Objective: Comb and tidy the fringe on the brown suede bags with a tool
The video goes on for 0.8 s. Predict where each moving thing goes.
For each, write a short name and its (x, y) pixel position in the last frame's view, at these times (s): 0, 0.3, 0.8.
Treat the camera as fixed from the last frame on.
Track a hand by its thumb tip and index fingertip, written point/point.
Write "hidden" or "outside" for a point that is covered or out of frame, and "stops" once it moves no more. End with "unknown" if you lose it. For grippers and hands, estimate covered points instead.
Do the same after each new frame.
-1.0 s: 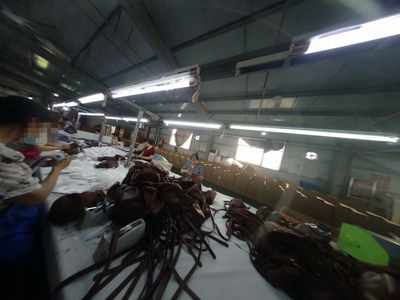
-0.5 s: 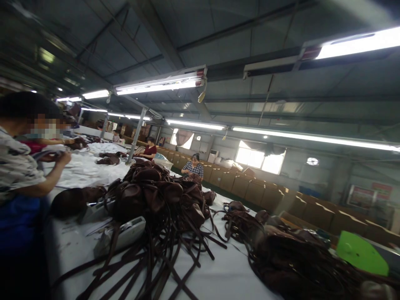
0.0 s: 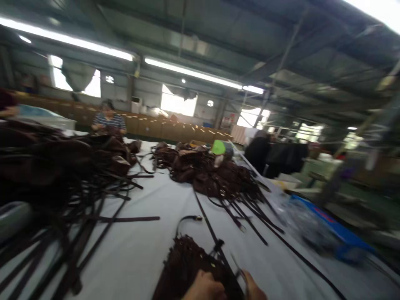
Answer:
brown suede fringed bag: (191, 271) (191, 291) (190, 294)
flat metal combing tool: (237, 267) (242, 278) (239, 292)
left hand: (222, 296)/(220, 294) outside outside
right hand: (230, 267)/(230, 261) (241, 288)/(239, 280) outside/(236, 284)

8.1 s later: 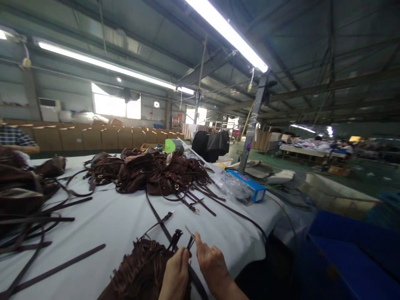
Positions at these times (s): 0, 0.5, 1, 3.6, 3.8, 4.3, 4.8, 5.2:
brown suede fringed bag: (145, 275) (147, 272) (150, 272) (141, 281) (135, 283) (134, 280) stops
flat metal combing tool: (191, 234) (208, 228) (222, 223) (182, 241) (185, 244) (176, 248) (191, 244) (195, 243)
left hand: (187, 247)/(191, 256) (182, 250)/(184, 262) (184, 264)/(189, 273) (154, 277)/(157, 255) (183, 255)/(185, 256) (176, 259)/(174, 273) (177, 250)/(174, 263) (179, 252)/(173, 266)

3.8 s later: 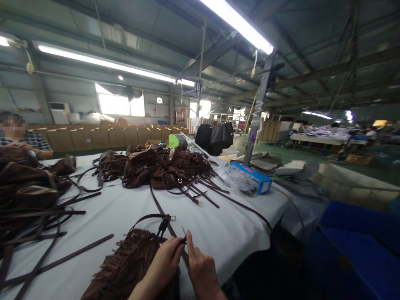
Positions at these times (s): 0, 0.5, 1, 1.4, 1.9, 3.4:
brown suede fringed bag: (136, 268) (136, 266) (135, 265) (136, 265) (135, 265) (98, 254)
flat metal combing tool: (185, 234) (177, 237) (191, 234) (196, 233) (192, 238) hidden
left hand: (182, 244)/(184, 245) (176, 248)/(174, 260) (177, 239)/(175, 252) (178, 242)/(174, 254) (176, 243)/(177, 252) (102, 280)/(111, 277)
right hand: (195, 252)/(188, 230) (188, 251)/(181, 230) (195, 248)/(193, 232) (205, 256)/(197, 234) (203, 260)/(195, 239) unknown

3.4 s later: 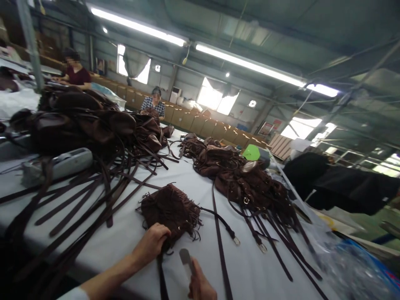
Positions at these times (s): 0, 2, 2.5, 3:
left hand: (165, 234)/(170, 239) (174, 204)/(180, 201) (178, 232)/(186, 216) (173, 226)/(174, 231)

